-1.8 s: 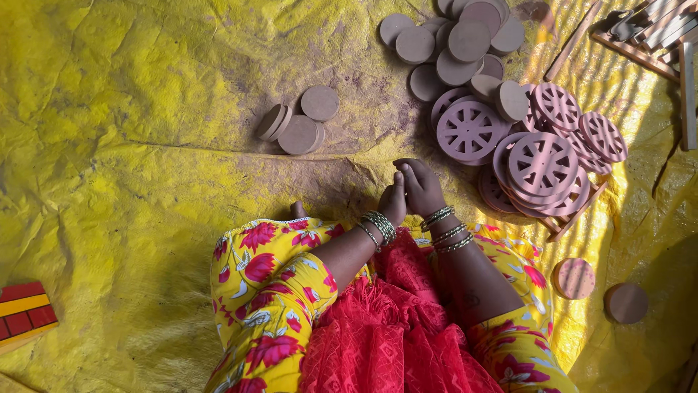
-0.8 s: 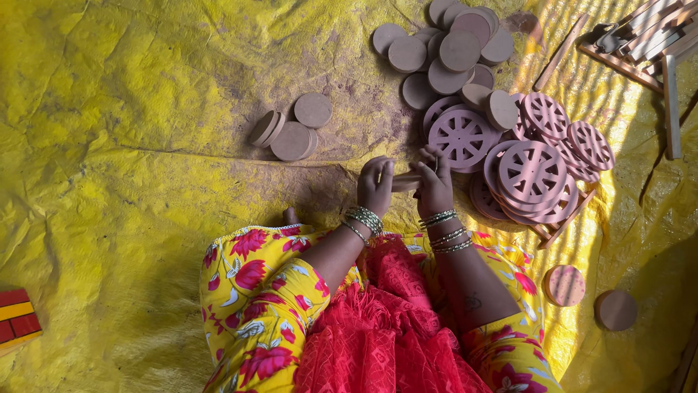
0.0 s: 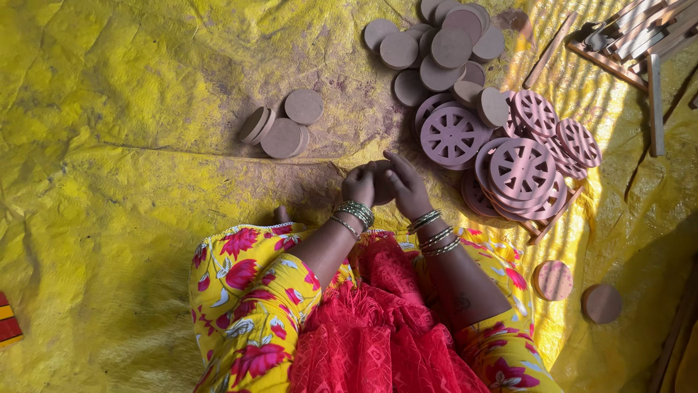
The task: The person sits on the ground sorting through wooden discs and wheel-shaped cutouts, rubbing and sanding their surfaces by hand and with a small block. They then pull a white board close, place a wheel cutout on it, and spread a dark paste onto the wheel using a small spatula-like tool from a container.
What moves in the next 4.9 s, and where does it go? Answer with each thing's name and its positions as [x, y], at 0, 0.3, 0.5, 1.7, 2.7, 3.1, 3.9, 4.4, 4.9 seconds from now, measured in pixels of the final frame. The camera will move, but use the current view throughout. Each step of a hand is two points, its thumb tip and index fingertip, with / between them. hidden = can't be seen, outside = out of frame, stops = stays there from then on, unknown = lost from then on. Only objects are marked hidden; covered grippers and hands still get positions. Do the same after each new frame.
plain brown wooden disc: [381, 181] [392, 194] [399, 198] [395, 190] [369, 171] [397, 190] [390, 160] [400, 189] hidden
left hand: [373, 162]/[374, 168] [389, 169]/[390, 172] [395, 173]/[396, 175] [382, 178]/[379, 166] [372, 162]/[375, 159] [392, 181]/[392, 180] [375, 166]/[383, 159] [404, 204]/[407, 203] [379, 172]/[399, 169]
right hand: [388, 175]/[387, 153] [399, 174]/[396, 153] [405, 166]/[397, 152] [408, 177]/[404, 149] [373, 186]/[382, 155] [403, 167]/[398, 149] [397, 171]/[408, 147] [416, 155]/[416, 144] [376, 187]/[377, 157]

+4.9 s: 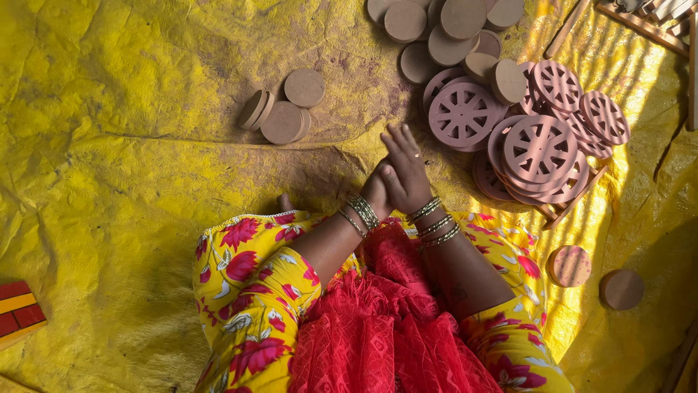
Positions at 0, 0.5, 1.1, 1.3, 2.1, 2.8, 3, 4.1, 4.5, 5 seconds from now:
plain brown wooden disc: hidden hidden hidden hidden hidden [389, 160] [401, 181] hidden hidden [386, 157]
left hand: [387, 153]/[408, 149] [382, 146]/[403, 150] [383, 153]/[406, 152] [382, 148]/[404, 141] [377, 147]/[405, 144] [365, 144]/[390, 138] [394, 151]/[414, 152] [401, 156]/[399, 160] [408, 148]/[417, 154] [369, 122]/[399, 124]
right hand: [383, 170]/[384, 138] [400, 156]/[411, 125] [391, 158]/[407, 125] [376, 169]/[378, 138] [382, 163]/[385, 132] [362, 184]/[366, 147] [411, 136]/[417, 116] [387, 158]/[390, 132] [397, 150]/[399, 128] [409, 135]/[409, 121]

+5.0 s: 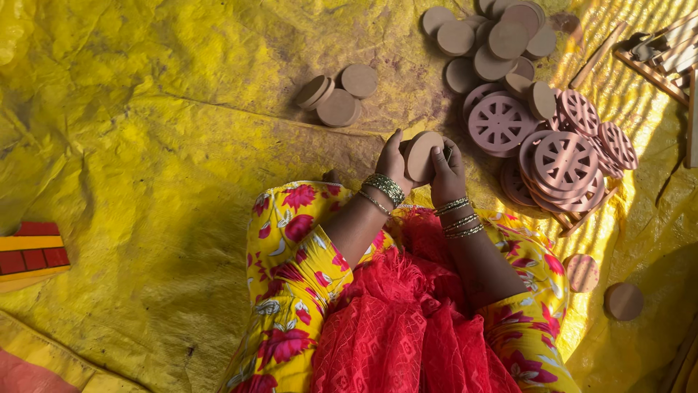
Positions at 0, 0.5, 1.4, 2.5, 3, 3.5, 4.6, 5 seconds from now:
plain brown wooden disc: [423, 156] [336, 115] [317, 141] stops
plain brown wooden disc: [542, 100] [542, 100] [542, 100] [418, 153] hidden hidden [424, 184] [420, 181]
small sandpaper piece: hidden hidden hidden [448, 186] hidden hidden [426, 169] [425, 165]
left hand: [399, 129]/[426, 135] [369, 94]/[335, 102] [425, 135]/[432, 126] [402, 133]/[417, 136] [416, 172]/[437, 172] [413, 179]/[430, 174] [414, 177]/[426, 180] [413, 165]/[424, 178]
right hand: [438, 144]/[439, 131] [361, 114]/[361, 109] [438, 124]/[447, 102] [431, 180]/[448, 156] [418, 183]/[422, 154] [404, 185]/[411, 158] [439, 154]/[427, 159] [431, 167]/[434, 163]

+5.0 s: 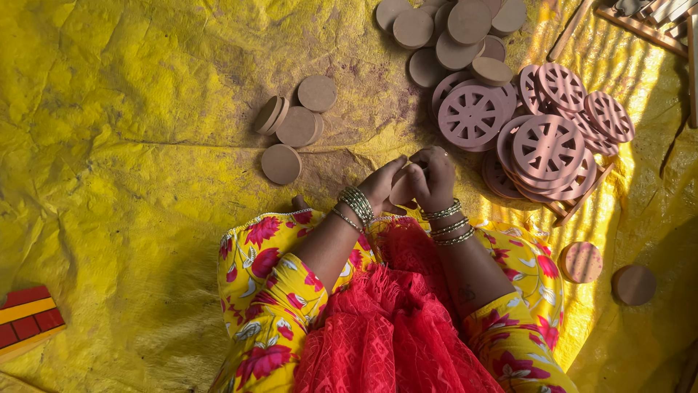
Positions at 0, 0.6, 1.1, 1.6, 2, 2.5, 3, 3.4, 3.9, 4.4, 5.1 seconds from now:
plain brown wooden disc: [399, 183] [410, 176] [416, 176] [413, 177] [411, 178] [409, 179] [409, 171] [410, 165] [412, 182] stops
small sandpaper piece: [406, 164] [425, 170] [439, 175] [433, 178] [428, 181] [422, 184] [421, 190] [421, 194] [438, 193] [430, 191] [431, 191]
left hand: [397, 162]/[411, 173] [400, 170]/[414, 168] [408, 167]/[427, 164] [406, 162]/[416, 164] [398, 164]/[408, 162] [402, 174]/[413, 167] [402, 163]/[409, 177] [404, 159]/[406, 158] [411, 169]/[417, 159] [409, 167]/[408, 159] [417, 173]/[410, 160]
right hand: [411, 165]/[415, 159] [432, 145]/[420, 143] [455, 132]/[442, 132] [398, 168]/[404, 142] [398, 168]/[402, 145] [421, 140]/[410, 156] [406, 157]/[408, 146] [424, 154]/[416, 146] [427, 145]/[421, 141] [421, 151]/[425, 146] [422, 145]/[431, 145]

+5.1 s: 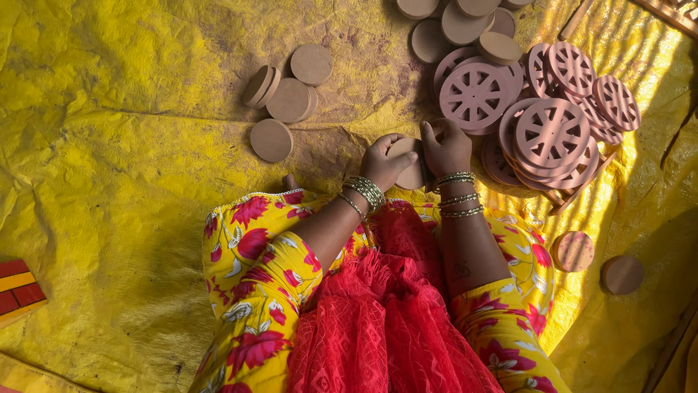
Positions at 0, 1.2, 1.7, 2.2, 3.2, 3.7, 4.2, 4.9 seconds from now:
plain brown wooden disc: [408, 163] [406, 158] [399, 152] [387, 134] [404, 157] [399, 153] [391, 136] [378, 133]
small sandpaper piece: [428, 172] hidden [423, 128] [411, 134] [425, 127] [424, 130] [416, 136] [395, 143]
left hand: [414, 154]/[407, 140] [394, 138]/[400, 130] [387, 135]/[393, 128] [384, 131]/[387, 130] [399, 146]/[403, 140] [389, 139]/[393, 138] [383, 131]/[380, 119] [375, 126]/[370, 124]
right hand: [421, 124]/[430, 125] [424, 116]/[432, 108] [411, 127]/[413, 113] [392, 138]/[404, 112] [413, 134]/[407, 120] [407, 137]/[409, 117] [396, 139]/[411, 116] [384, 141]/[396, 119]

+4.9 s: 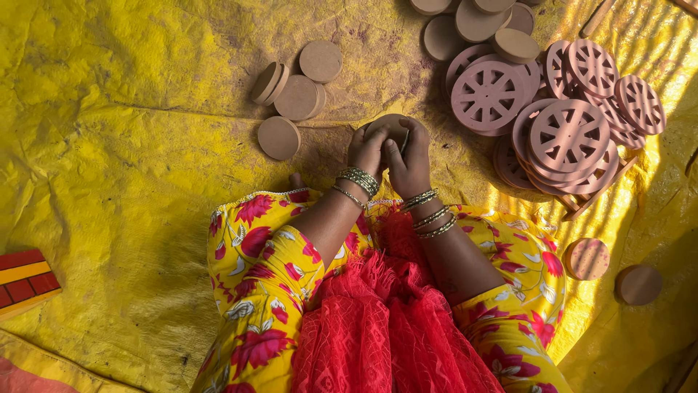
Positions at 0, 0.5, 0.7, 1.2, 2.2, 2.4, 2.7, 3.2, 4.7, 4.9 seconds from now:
plain brown wooden disc: [388, 131] [395, 147] [387, 136] [402, 135] [389, 135] [401, 135] [407, 147] [400, 134] [410, 153] [394, 154]
small sandpaper piece: [405, 142] [425, 128] [406, 141] [435, 126] [404, 143] [422, 136] [437, 122] [421, 139] [435, 115] [431, 124]
left hand: [385, 123]/[381, 121] [390, 136]/[390, 126] [381, 129]/[379, 126] [391, 131]/[389, 115] [386, 126]/[381, 118] [392, 135]/[396, 123] [401, 135]/[410, 121] [394, 127]/[392, 118] [402, 139]/[406, 117] [375, 125]/[400, 111]
right hand: [394, 139]/[407, 117] [409, 133]/[413, 115] [390, 140]/[406, 119] [414, 132]/[427, 106] [391, 142]/[407, 122] [404, 137]/[414, 117] [426, 137]/[427, 112] [403, 139]/[414, 119] [429, 121]/[421, 103] [417, 123]/[428, 106]

